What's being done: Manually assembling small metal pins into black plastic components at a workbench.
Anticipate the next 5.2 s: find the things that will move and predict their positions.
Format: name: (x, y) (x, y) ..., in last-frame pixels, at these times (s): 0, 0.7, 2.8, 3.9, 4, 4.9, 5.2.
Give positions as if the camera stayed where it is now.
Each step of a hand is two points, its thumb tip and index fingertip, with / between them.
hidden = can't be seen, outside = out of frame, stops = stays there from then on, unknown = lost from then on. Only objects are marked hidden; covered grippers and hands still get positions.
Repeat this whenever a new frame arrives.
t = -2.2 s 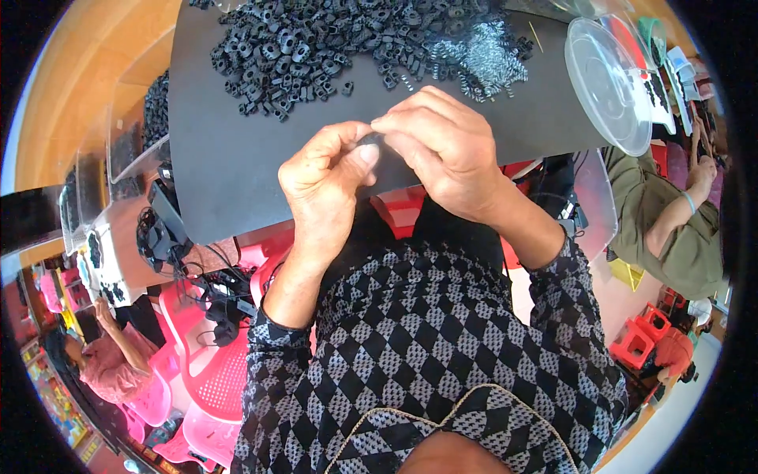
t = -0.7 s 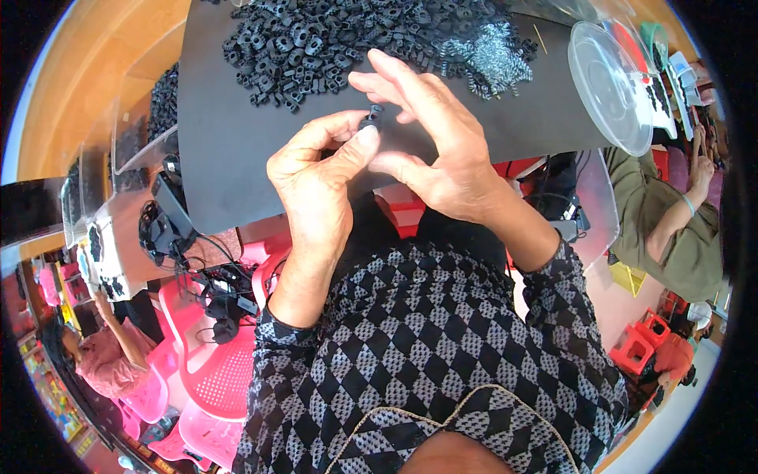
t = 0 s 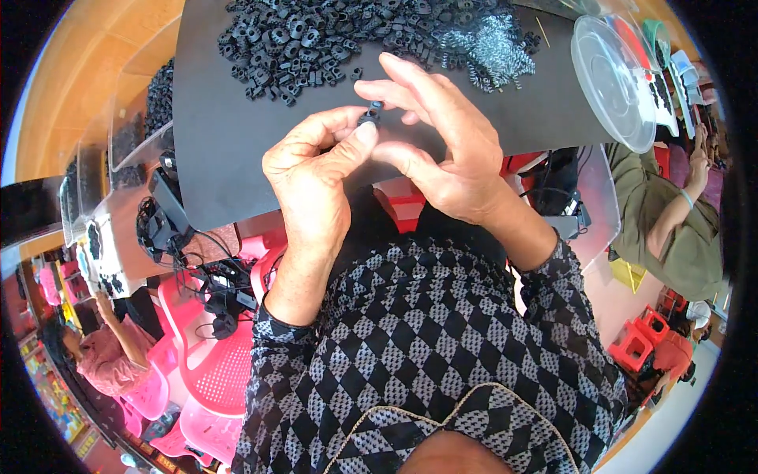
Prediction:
black plastic cord lock: (371, 116) (391, 122) hidden hidden hidden hidden hidden
left hand: (368, 128)/(359, 110) (392, 140)/(380, 114) (368, 96)/(374, 67) (365, 55)/(374, 28) (340, 45)/(351, 18) (375, 45)/(376, 38) (414, 42)/(410, 29)
right hand: (383, 141)/(392, 53) (413, 82)/(385, 120) unknown

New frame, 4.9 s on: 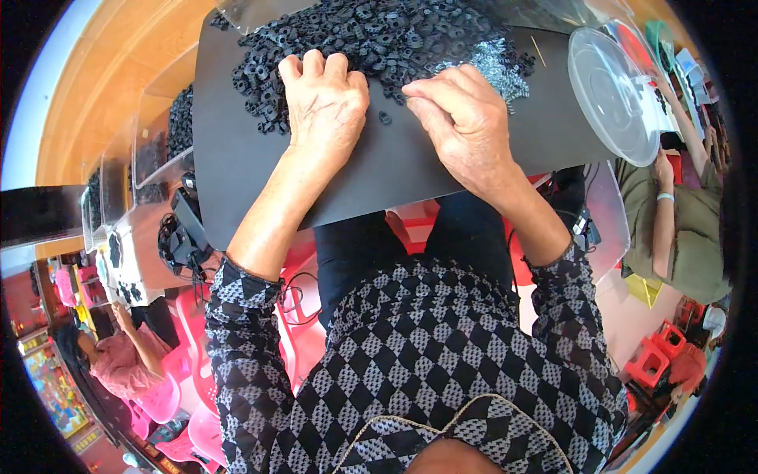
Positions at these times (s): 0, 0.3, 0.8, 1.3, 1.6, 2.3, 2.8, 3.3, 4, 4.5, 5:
black plastic cord lock housing: hidden (369, 95) (358, 135) (338, 151) (348, 164) (340, 149) (346, 136) (346, 157) (337, 158) (344, 163) (329, 157)
small metal spring: hidden hidden hidden hidden hidden hidden hidden hidden (355, 147) (350, 162) (334, 155)
left hand: (348, 95)/(348, 89) (364, 98)/(362, 87) (355, 134)/(357, 119) (331, 146)/(333, 134) (349, 176)/(345, 152) (340, 160)/(337, 141) (343, 147)/(338, 130) (342, 160)/(337, 146) (336, 166)/(334, 148) (345, 168)/(343, 153) (326, 162)/(325, 146)
right hand: (415, 104)/(415, 92) (416, 107)/(415, 90) (378, 135)/(370, 118) (350, 158)/(346, 144) (361, 165)/(360, 151) (385, 114)/(383, 103) (399, 108)/(401, 99) (389, 115)/(398, 113) (366, 150)/(375, 148) (356, 160)/(366, 162) (375, 125)/(379, 112)

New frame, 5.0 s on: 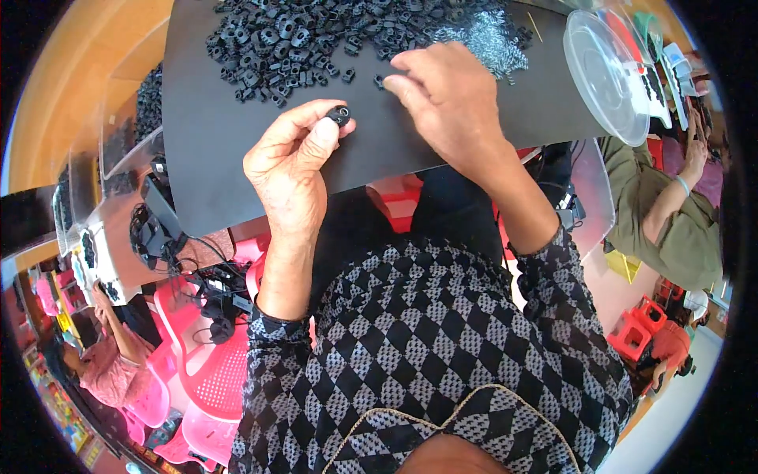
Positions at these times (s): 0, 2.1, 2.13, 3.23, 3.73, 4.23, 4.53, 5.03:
black plastic cord lock housing: (338, 116) (381, 132) (381, 131) (366, 134) (360, 121) (378, 102) (392, 106) (404, 104)
small black plastic plunger: (379, 82) (391, 111) (389, 111) (380, 121) (377, 111) (384, 86) (387, 93) (389, 93)
left hand: (334, 122)/(330, 103) (381, 138)/(383, 118) (381, 138)/(382, 118) (365, 136)/(368, 123) (356, 121)/(360, 110) (366, 97)/(377, 91) (385, 102)/(394, 106) (439, 92)/(443, 85)
right hand: (394, 79)/(401, 63) (411, 121)/(413, 118) (410, 121)/(411, 119) (388, 129)/(395, 128) (384, 120)/(380, 110) (382, 118)/(376, 60) (392, 128)/(395, 70) (447, 124)/(463, 74)

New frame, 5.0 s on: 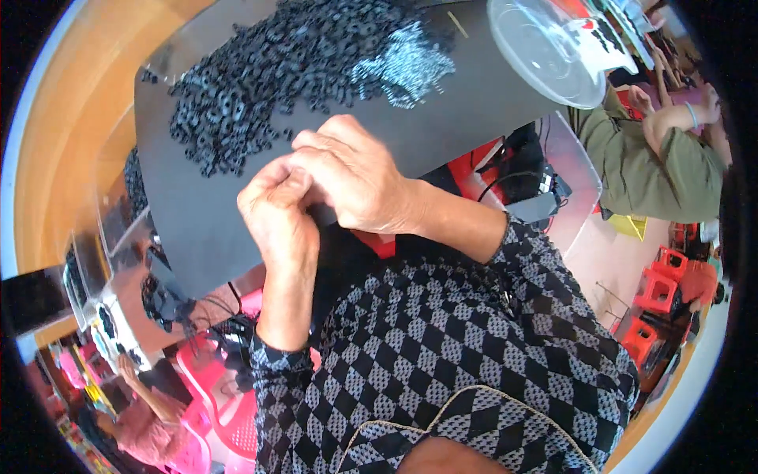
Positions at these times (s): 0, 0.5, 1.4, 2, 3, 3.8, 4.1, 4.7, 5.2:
left hand: (298, 168)/(302, 159) (278, 179)/(286, 172) (284, 189)/(273, 173) (297, 190)/(287, 182) outside (221, 209)/(212, 202) (227, 122)/(201, 121) (243, 116)/(233, 113) (312, 162)/(304, 150)
right hand: (312, 190)/(294, 158) (297, 194)/(273, 149) (269, 172)/(293, 202) (279, 181)/(291, 213) unknown

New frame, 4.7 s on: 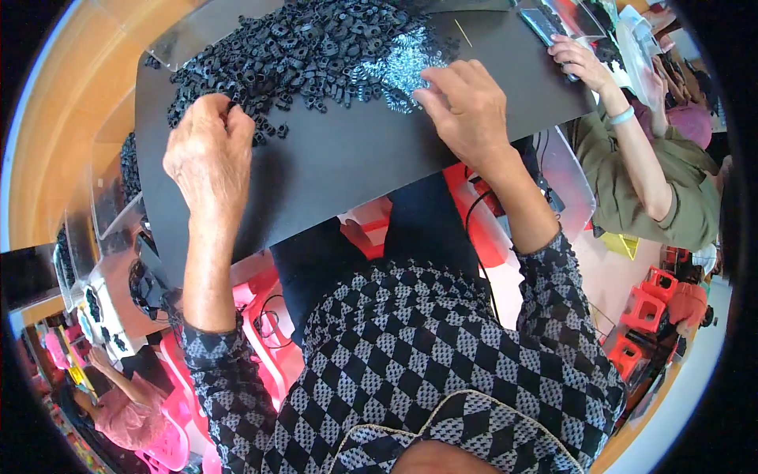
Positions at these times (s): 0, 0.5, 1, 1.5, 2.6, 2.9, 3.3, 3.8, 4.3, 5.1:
black plastic cord lock housing: hidden (300, 150) (278, 147) (276, 152) hidden hidden hidden (292, 134) hidden hidden
small metal spring: hidden hidden hidden hidden (301, 143) (301, 132) (308, 126) (309, 112) (316, 98) (325, 111)
small metal spring: hidden hidden hidden hidden (322, 130) (322, 125) (323, 120) (322, 115) (335, 124) (335, 124)
left hand: (233, 110)/(223, 107) (298, 159)/(291, 146) (280, 152)/(277, 142) (277, 159)/(273, 150) (291, 155)/(290, 135) (288, 142)/(290, 129) (297, 136)/(300, 133) (295, 119)/(300, 125) (302, 117)/(298, 97) (303, 121)/(297, 108)
right hand: (424, 90)/(426, 77) (400, 89)/(409, 82) (347, 98)/(343, 90) (342, 123)/(337, 112) (308, 138)/(311, 127) (306, 128)/(309, 115) (313, 121)/(315, 107) (320, 112)/(318, 101) (330, 99)/(329, 84) (338, 111)/(329, 99)

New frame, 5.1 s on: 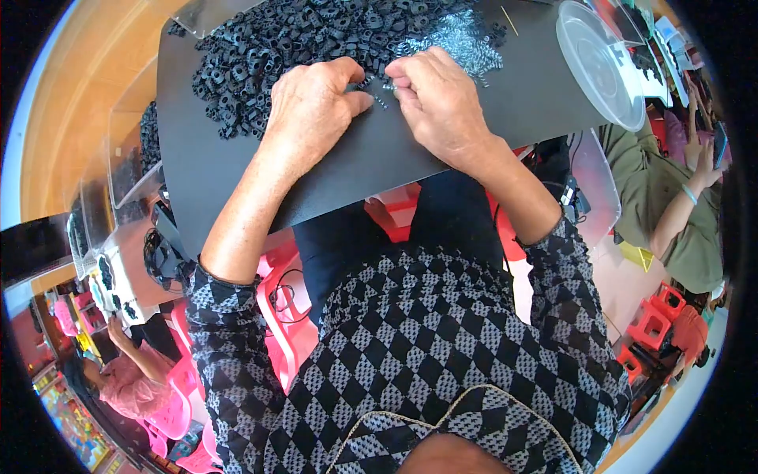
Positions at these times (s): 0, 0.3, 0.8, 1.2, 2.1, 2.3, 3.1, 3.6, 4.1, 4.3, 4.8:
black plastic cord lock housing: hidden hidden (327, 139) (296, 156) (237, 192) (239, 192) (279, 178) (285, 174) (290, 179) (292, 183) (315, 188)
small metal spring: (388, 87) (374, 93) (332, 133) (298, 151) (239, 190) (241, 188) (281, 176) hidden hidden hidden hidden
small black plastic plunger: hidden hidden hidden hidden hidden (259, 153) (278, 161) (277, 167) (289, 173) (293, 178) (317, 186)
left hand: (362, 95)/(354, 80) (342, 104)/(342, 92) (320, 140)/(326, 127) (294, 161)/(293, 145) (238, 202)/(231, 184) (241, 198)/(234, 179) (283, 187)/(274, 167) (288, 183)/(277, 165) (294, 188)/(286, 172) (297, 192)/(290, 177) (318, 197)/(313, 184)
right hand: (402, 89)/(395, 73) (391, 96)/(392, 81) (344, 127)/(341, 115) (308, 191)/(285, 155) (273, 145)/(270, 138) (265, 158)/(270, 149) (285, 162)/(275, 151) (282, 168)/(280, 157) (295, 175)/(295, 166) (302, 181)/(301, 171) (330, 184)/(319, 176)

